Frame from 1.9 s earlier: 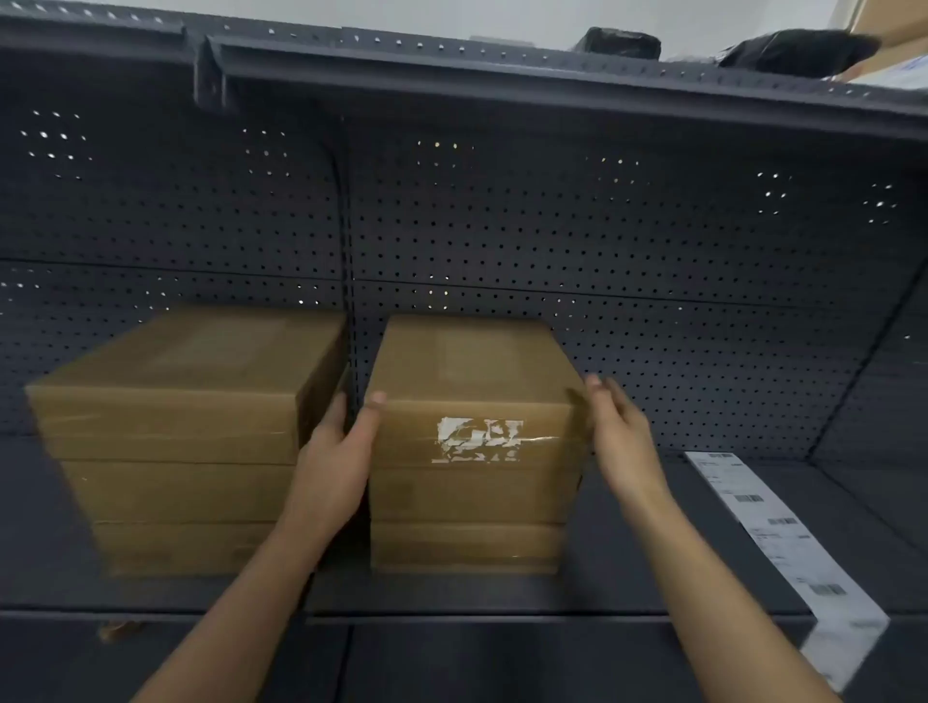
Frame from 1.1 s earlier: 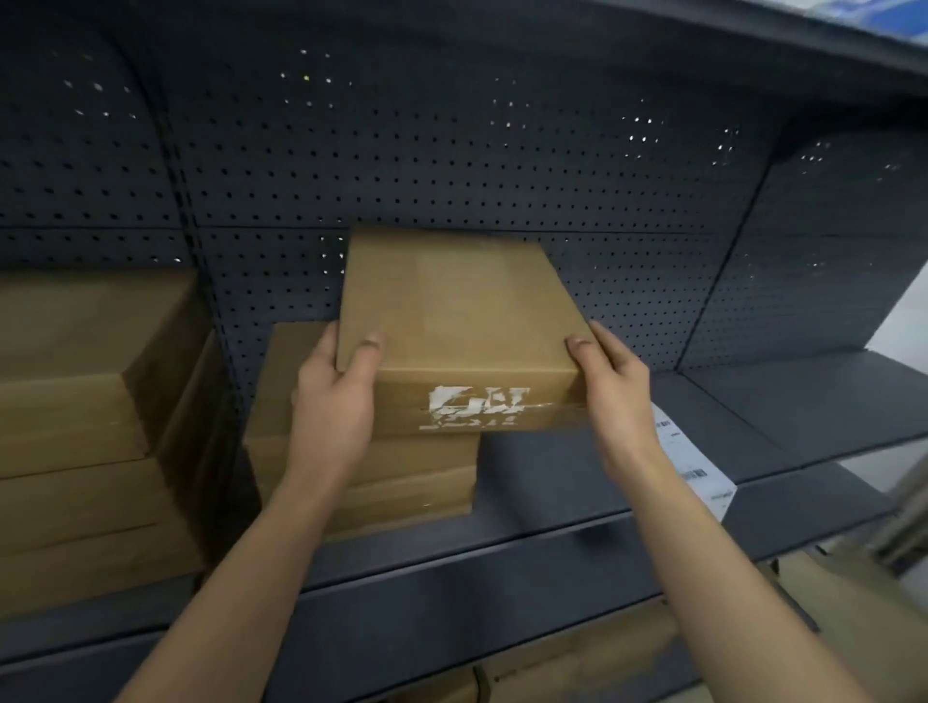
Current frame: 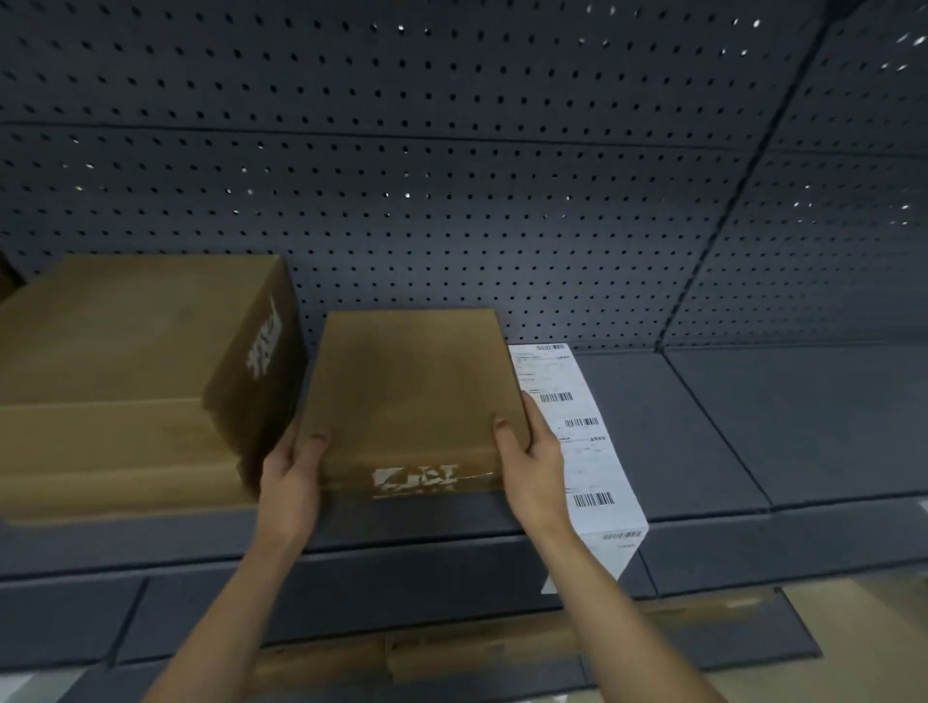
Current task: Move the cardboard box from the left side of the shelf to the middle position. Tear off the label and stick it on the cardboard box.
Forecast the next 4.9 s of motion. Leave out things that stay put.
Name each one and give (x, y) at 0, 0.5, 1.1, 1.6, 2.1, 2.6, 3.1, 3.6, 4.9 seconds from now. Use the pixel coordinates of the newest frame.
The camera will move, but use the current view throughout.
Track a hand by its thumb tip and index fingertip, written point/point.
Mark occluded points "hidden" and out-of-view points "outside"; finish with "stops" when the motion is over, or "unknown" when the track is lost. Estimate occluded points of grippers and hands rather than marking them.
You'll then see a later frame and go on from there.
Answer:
long strip of shipping labels: (580, 449) (580, 449) (580, 449) (592, 470) (605, 457) (611, 461) (614, 459) (599, 430) (584, 447)
white shipping label: (603, 557) (603, 557) (603, 557) (618, 566) (651, 556) (640, 587) (663, 586) (669, 554) (809, 372)
left hand: (325, 425)/(328, 405) (313, 424)/(285, 396) (509, 599)/(530, 595) (550, 552)/(566, 554) (599, 475)/(612, 490) (621, 487)/(626, 515) (635, 493)/(648, 518) (627, 498)/(629, 523) (589, 514)/(595, 543)
right hand: (500, 418)/(509, 388) (499, 411)/(519, 394) (633, 567)/(638, 558) (651, 565)/(635, 557) (681, 546)/(664, 540) (657, 511)/(650, 481) (649, 515)/(640, 501) (715, 469)/(717, 474) (915, 297)/(905, 297)

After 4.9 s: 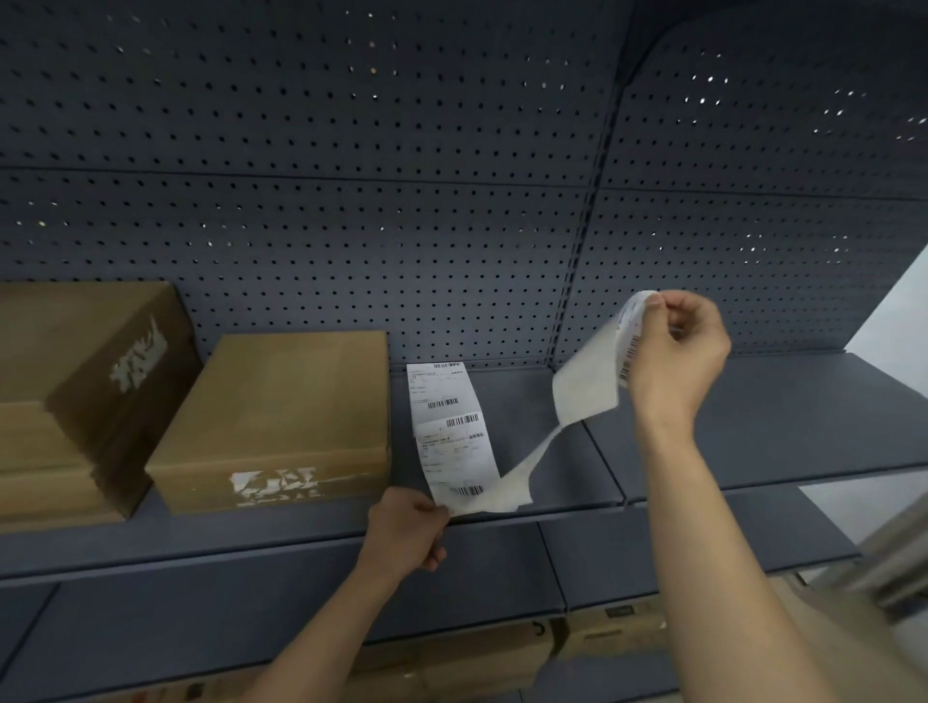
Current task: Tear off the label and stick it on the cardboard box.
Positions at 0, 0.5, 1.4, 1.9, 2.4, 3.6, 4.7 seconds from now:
long strip of shipping labels: (457, 452) (457, 471) stops
white shipping label: (600, 365) (508, 357) (257, 381) (254, 362) (270, 364) (292, 374) (288, 387)
left hand: (443, 510)/(441, 535) (417, 491)/(416, 515) (201, 378)/(219, 375) (197, 366)/(211, 363) (229, 376)/(235, 365) (258, 412)/(256, 368) (255, 412)/(230, 362)
right hand: (664, 298)/(658, 299) (588, 312)/(582, 312) (298, 326)/(326, 274) (299, 371)/(296, 374) (303, 370)/(310, 371) (319, 384)/(332, 383) (306, 414)/(326, 372)

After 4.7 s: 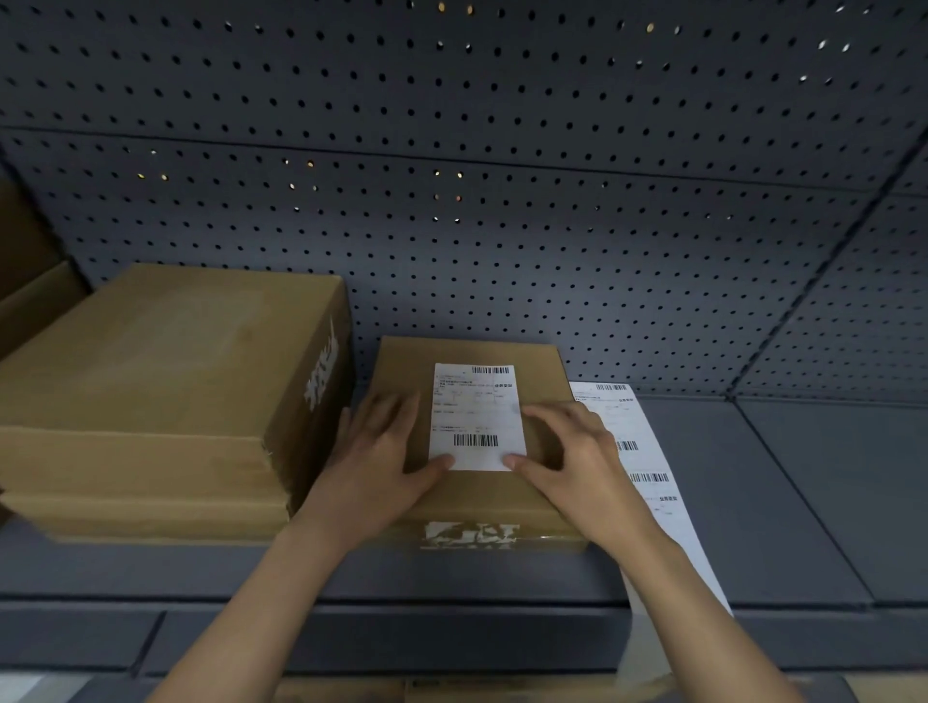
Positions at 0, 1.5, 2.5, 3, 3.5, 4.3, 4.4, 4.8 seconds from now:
left hand: (449, 448)/(412, 379) (416, 424)/(372, 378) (412, 422)/(368, 378) (396, 418)/(367, 381) (381, 418)/(370, 383) stops
right hand: (505, 455)/(520, 403) (482, 532)/(460, 453) (449, 575)/(422, 445) (425, 420)/(425, 361) (416, 512)/(408, 405) (457, 439)/(462, 365) (460, 425)/(472, 356) (464, 547)/(461, 426)

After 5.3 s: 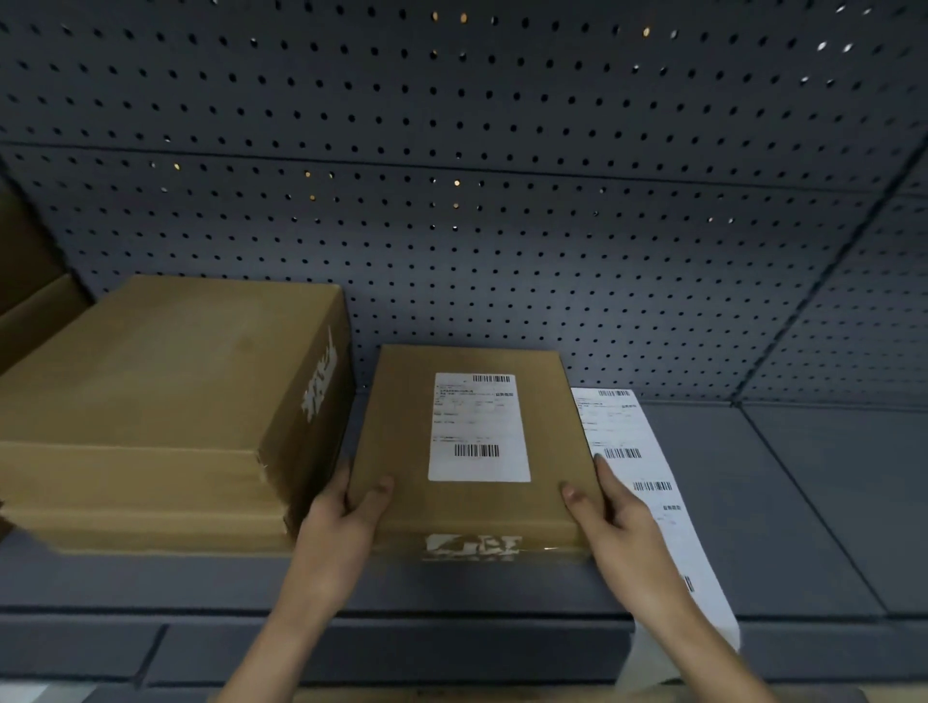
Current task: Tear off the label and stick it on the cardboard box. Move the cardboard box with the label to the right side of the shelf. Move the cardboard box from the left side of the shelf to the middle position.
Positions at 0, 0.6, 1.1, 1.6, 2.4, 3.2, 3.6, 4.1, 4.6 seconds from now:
cardboard box with torn sticker on its front: (473, 449) (502, 439) (788, 503) outside (893, 465) (869, 458) stops
white shipping label: (478, 426) (515, 417) (810, 483) outside (916, 441) (897, 435) stops
left hand: (387, 474)/(382, 450) (411, 467)/(393, 425) (697, 528)/(669, 471) (924, 570)/(879, 517) (892, 496)/(859, 466) (884, 493)/(868, 476) (900, 477)/(820, 439) (680, 669)/(636, 629) outside
right hand: (562, 488)/(578, 446) (620, 486)/(620, 454) outside outside outside outside outside (791, 536)/(746, 506) outside/(317, 643)

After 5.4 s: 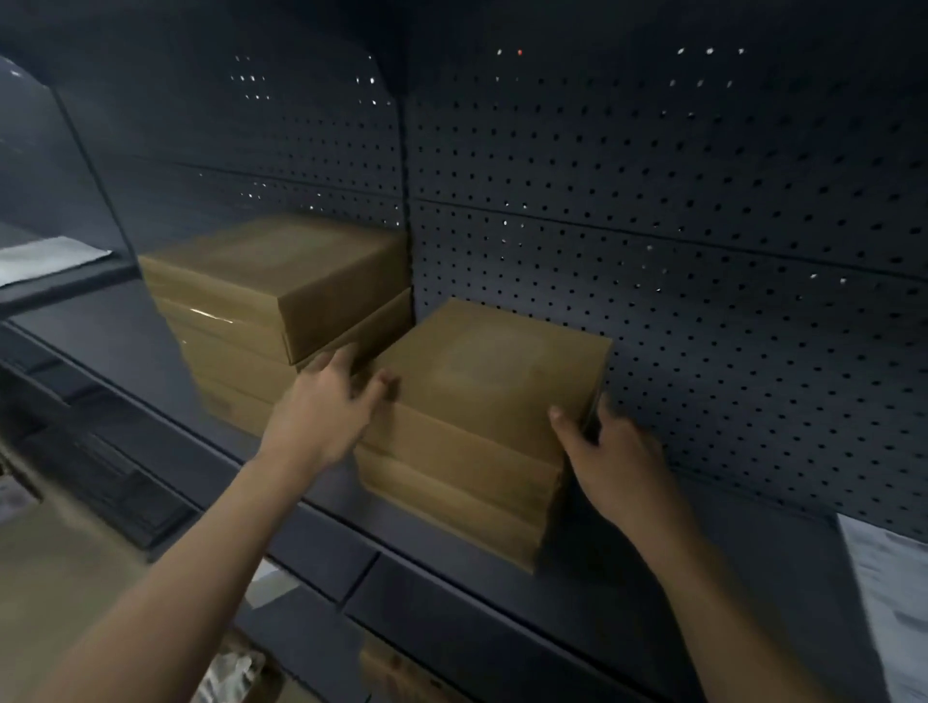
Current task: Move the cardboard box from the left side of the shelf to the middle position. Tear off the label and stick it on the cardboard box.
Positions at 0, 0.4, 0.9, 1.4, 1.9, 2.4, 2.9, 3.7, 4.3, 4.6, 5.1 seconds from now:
plain brown cardboard box: (486, 391) (486, 390) (553, 406) (725, 484) (726, 542) stops
long strip of shipping labels: (896, 602) (896, 602) (896, 602) (896, 602) (896, 602) (896, 602) (896, 602) outside outside outside outside
left hand: (389, 368)/(362, 361) (393, 358)/(393, 366) (442, 364)/(447, 370) (613, 443)/(599, 430) (627, 510)/(613, 498) (639, 511)/(612, 451) (845, 649)/(867, 619) outside outside outside outside
right hand: (552, 404)/(587, 388) (546, 399)/(549, 414) (641, 438)/(632, 424) (892, 544)/(871, 527) (857, 596)/(839, 567) (900, 596)/(886, 573) outside outside outside outside outside

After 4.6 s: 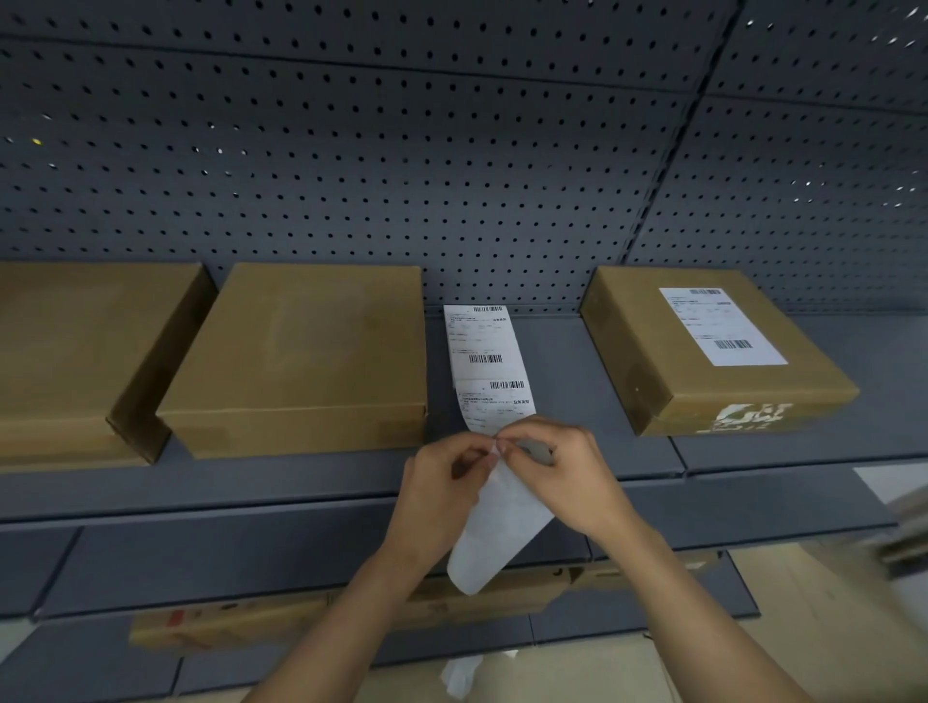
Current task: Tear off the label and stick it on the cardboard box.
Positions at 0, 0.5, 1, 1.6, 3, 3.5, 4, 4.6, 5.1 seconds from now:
long strip of shipping labels: (496, 432) (496, 435) (504, 442) (502, 436) (438, 416) stops
white shipping label: (499, 410) (503, 406) (531, 364) (569, 335) (342, 332) (264, 338) (293, 319) (307, 308) (312, 314)
left hand: (493, 456)/(507, 457) (482, 456)/(493, 453) (461, 478)/(460, 485) (457, 493)/(454, 500) (281, 317)/(348, 336) (197, 342)/(221, 318) (227, 320)/(254, 306) (242, 320)/(230, 262) (261, 349)/(241, 253)
right hand: (504, 448)/(492, 444) (523, 409)/(515, 413) (569, 320)/(559, 326) (638, 284)/(626, 282) (371, 345)/(351, 350) (252, 366)/(240, 357) (309, 311)/(307, 323) (319, 311)/(327, 311) (322, 332)/(332, 319)

